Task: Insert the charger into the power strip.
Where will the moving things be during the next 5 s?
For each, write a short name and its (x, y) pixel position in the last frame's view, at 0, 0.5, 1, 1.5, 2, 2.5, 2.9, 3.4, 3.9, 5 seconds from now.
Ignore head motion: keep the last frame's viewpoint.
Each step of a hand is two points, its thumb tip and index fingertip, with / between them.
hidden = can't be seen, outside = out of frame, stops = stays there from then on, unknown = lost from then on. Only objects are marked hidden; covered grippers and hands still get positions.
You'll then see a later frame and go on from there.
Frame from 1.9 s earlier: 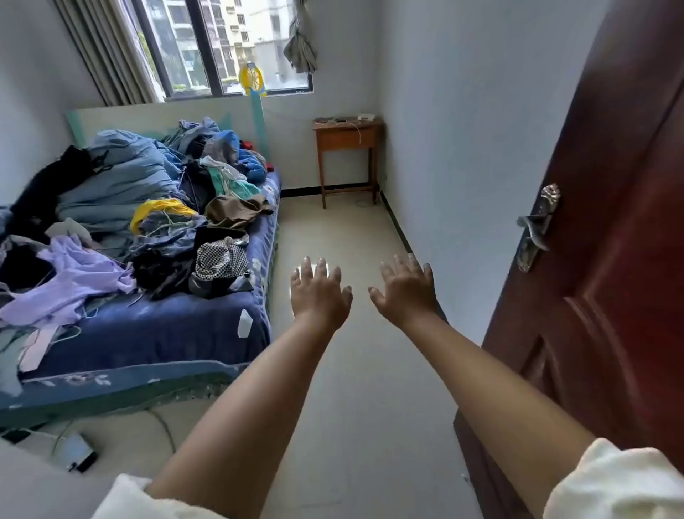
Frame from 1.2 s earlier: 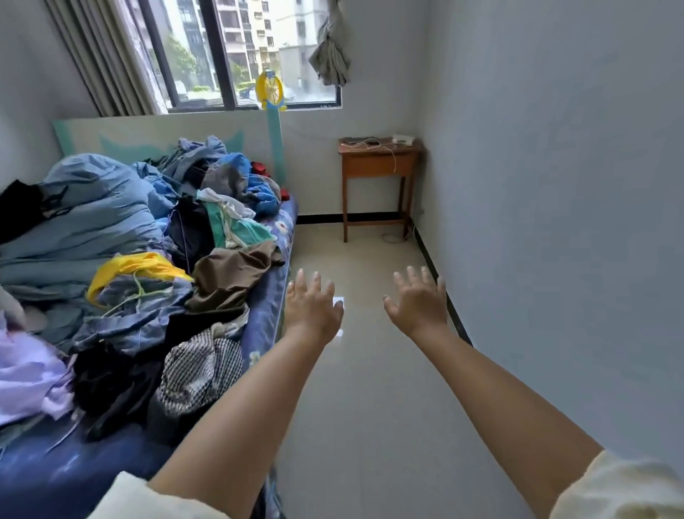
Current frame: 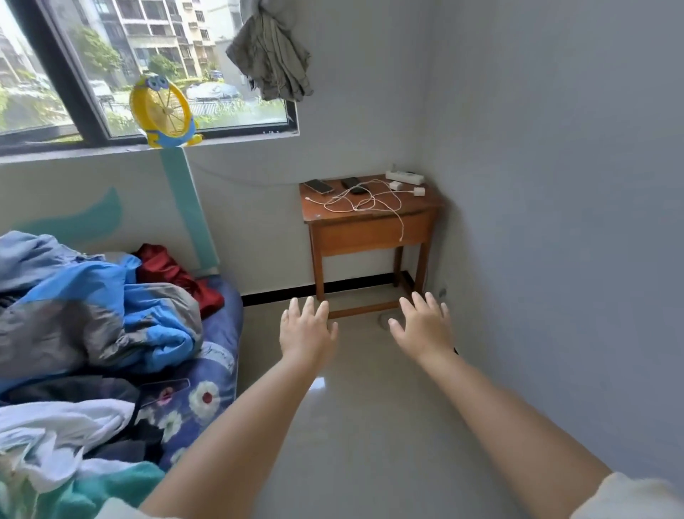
white charger adapter: (419, 192) (419, 192) (419, 192) (419, 192) (416, 188) (416, 187) (407, 163) (399, 164) stops
white square charger adapter: (395, 185) (395, 185) (395, 185) (395, 185) (395, 185) (383, 188) (378, 189) stops
white charging cable: (366, 202) (366, 202) (366, 202) (366, 202) (366, 202) (376, 200) (384, 190) (384, 192) stops
left hand: (334, 318)/(322, 296) (354, 215)/(347, 207) (356, 185)/(353, 182) (387, 187)/(387, 183) (396, 185)/(397, 179) (385, 185)/(382, 178) (378, 181)/(374, 178) (376, 183)/(370, 182) stops
right hand: (392, 317)/(403, 295) (398, 215)/(404, 207) (395, 193)/(400, 190) (412, 195)/(411, 190) (412, 196)/(412, 191) (416, 189)/(410, 188) (405, 167)/(405, 163) (400, 159)/(404, 165) (400, 158)/(404, 164) (395, 165)/(399, 164)

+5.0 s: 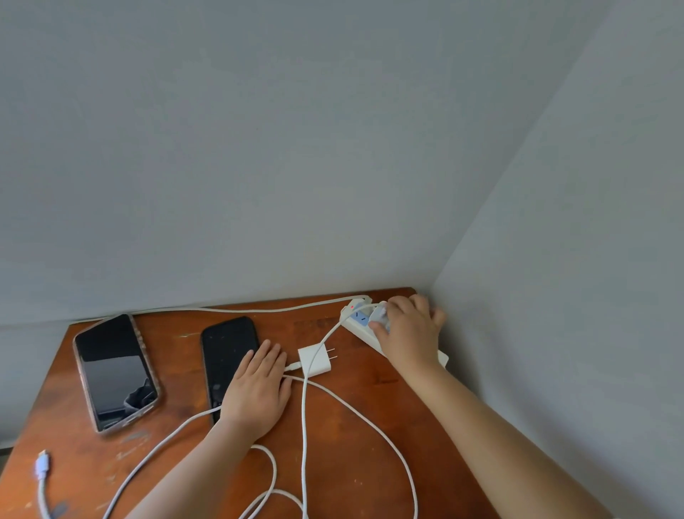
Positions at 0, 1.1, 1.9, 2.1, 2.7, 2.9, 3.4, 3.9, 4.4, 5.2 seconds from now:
white charging cable: (305, 433) (305, 457) (306, 442) (308, 429) (321, 453) (333, 459) (320, 459) stops
right hand: (374, 314)/(385, 298) (375, 331)/(388, 315) (372, 343)/(377, 313) (368, 355)/(376, 322) (384, 305)/(397, 296) (396, 308)/(405, 301) (380, 307)/(391, 296) (378, 312)/(390, 301) (371, 313)/(383, 297) (373, 318)/(388, 305)

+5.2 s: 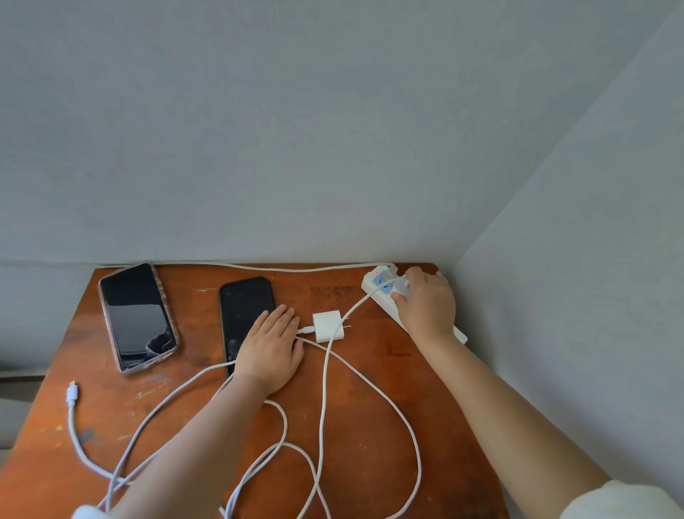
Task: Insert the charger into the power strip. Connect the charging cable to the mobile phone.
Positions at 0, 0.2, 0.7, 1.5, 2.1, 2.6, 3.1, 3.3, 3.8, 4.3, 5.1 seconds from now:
white charging cable: (323, 423) (325, 416) (327, 429) (284, 449) (296, 438) (302, 436) (296, 436) (282, 427) (260, 480) (285, 477) (289, 437)
left hand: (305, 330)/(300, 303) (304, 331)/(299, 304) (304, 331)/(301, 303) (129, 429)/(134, 383) (127, 441)/(143, 389) (113, 422)/(127, 384) (75, 447)/(95, 421) (74, 425)/(81, 428) (158, 464)/(189, 427) (156, 424)/(183, 387) (151, 403)/(171, 375)
right hand: (393, 292)/(409, 280) (396, 296)/(408, 286) (395, 294)/(413, 263) (332, 435)/(341, 411) (328, 440)/(351, 402) (326, 458)/(344, 429) (312, 453)/(336, 426) (267, 440)/(278, 421) (206, 473)/(226, 464) (256, 483)/(259, 472) (209, 396)/(223, 375)

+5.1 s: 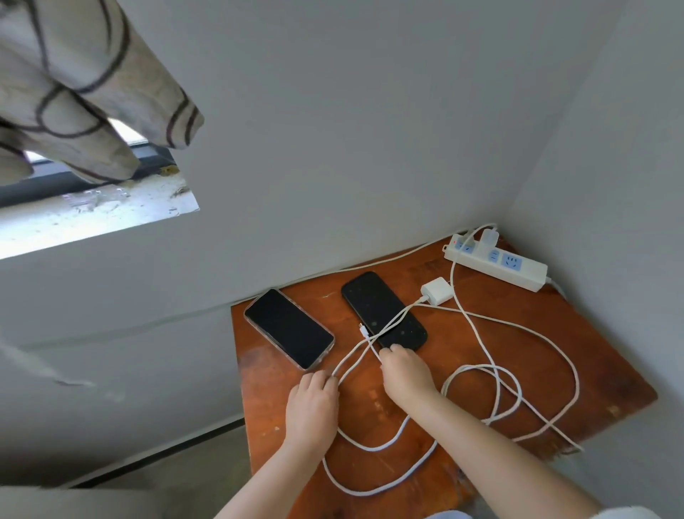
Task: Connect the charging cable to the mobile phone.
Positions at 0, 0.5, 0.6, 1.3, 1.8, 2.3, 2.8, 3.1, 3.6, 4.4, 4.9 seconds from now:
smartphone in clear case: (290, 330) (290, 330) (290, 330) (289, 329) (285, 348) (298, 366) (303, 366) (306, 369) (309, 378) (309, 374) (307, 369)
left hand: (340, 384)/(340, 362) (344, 391)/(345, 358) (349, 394)/(346, 360) (287, 354)/(324, 317) (308, 376)/(317, 317) (328, 392)/(330, 328) (331, 392)/(333, 328) (334, 394)/(335, 330) (339, 404)/(343, 342) (342, 400)/(342, 338) (337, 398)/(343, 336)
right hand: (381, 365)/(380, 350) (386, 373)/(392, 361) (388, 373)/(391, 358) (348, 354)/(349, 348) (348, 351)/(349, 346) (362, 383)/(359, 376) (358, 390)/(356, 380) (361, 391)/(359, 382) (370, 403)/(366, 394) (372, 382)/(368, 378) (366, 386)/(363, 380)

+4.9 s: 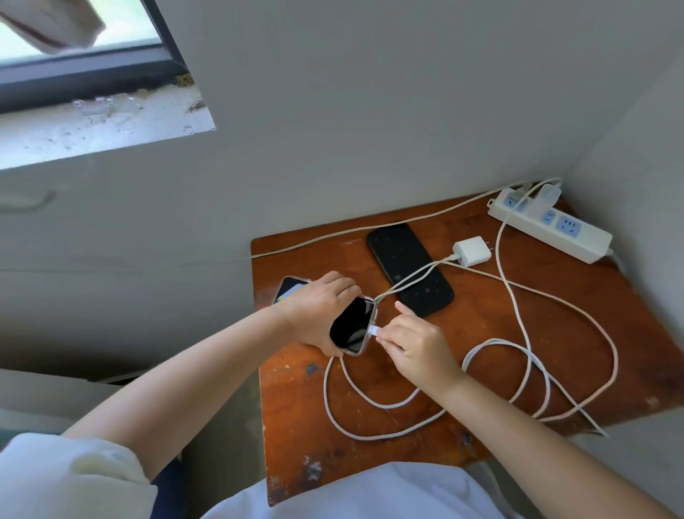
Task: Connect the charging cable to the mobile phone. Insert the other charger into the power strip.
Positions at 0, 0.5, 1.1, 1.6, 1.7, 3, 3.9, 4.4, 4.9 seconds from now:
white square charger adapter: (471, 251) (471, 251) (471, 251) (471, 251) (471, 251) (471, 251) (469, 225) (617, 187) (608, 216)
white charging cable: (471, 353) (468, 367) (522, 384) stops
smartphone in clear case: (324, 315) (313, 323) (305, 291) (311, 286) stops
left hand: (352, 347)/(364, 287) (343, 354)/(357, 297) (303, 320)/(344, 285) (314, 305)/(343, 300) (311, 304)/(349, 298) (400, 319)/(379, 284) (416, 285)/(408, 272) (507, 254)/(486, 221) (513, 256)/(495, 234)
right hand: (382, 340)/(380, 334) (374, 351)/(374, 350) (401, 340)/(399, 329) (381, 336)/(382, 303) (381, 336)/(382, 303) (442, 328)/(454, 305) (481, 254)/(466, 234) (597, 205)/(608, 180) (597, 218)/(606, 205)

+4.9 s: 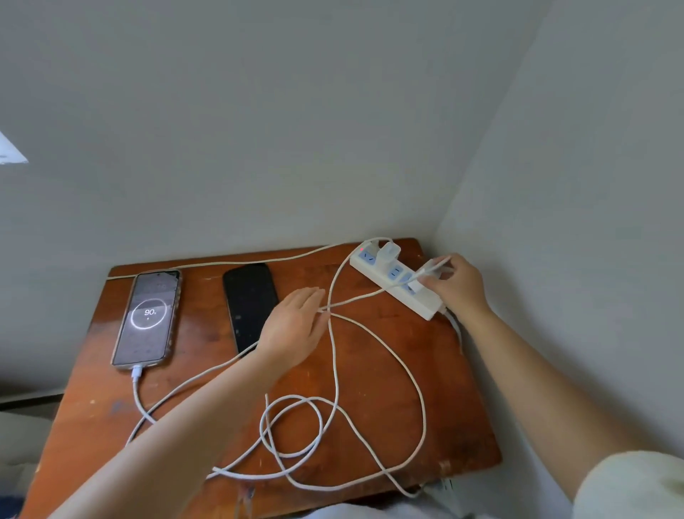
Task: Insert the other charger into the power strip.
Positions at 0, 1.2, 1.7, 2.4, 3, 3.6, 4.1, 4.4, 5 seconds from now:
white square charger adapter: (424, 277) (419, 267) (417, 268) (414, 262) (419, 268) (419, 271) (418, 270) (415, 267) (413, 266)
left hand: (327, 307)/(322, 284) (283, 319)/(275, 290) (285, 319)/(275, 288) (287, 320)/(276, 288) (286, 320)/(276, 288) (288, 320)/(277, 289) (287, 320)/(276, 289) (287, 320)/(276, 289) (240, 347)/(238, 316)
right hand: (418, 278)/(428, 267) (415, 261)/(424, 262) (421, 258)/(430, 257) (402, 276)/(419, 249) (401, 294)/(423, 258) (400, 300)/(419, 263) (397, 300)/(416, 262) (398, 295)/(414, 257) (395, 296)/(413, 256)

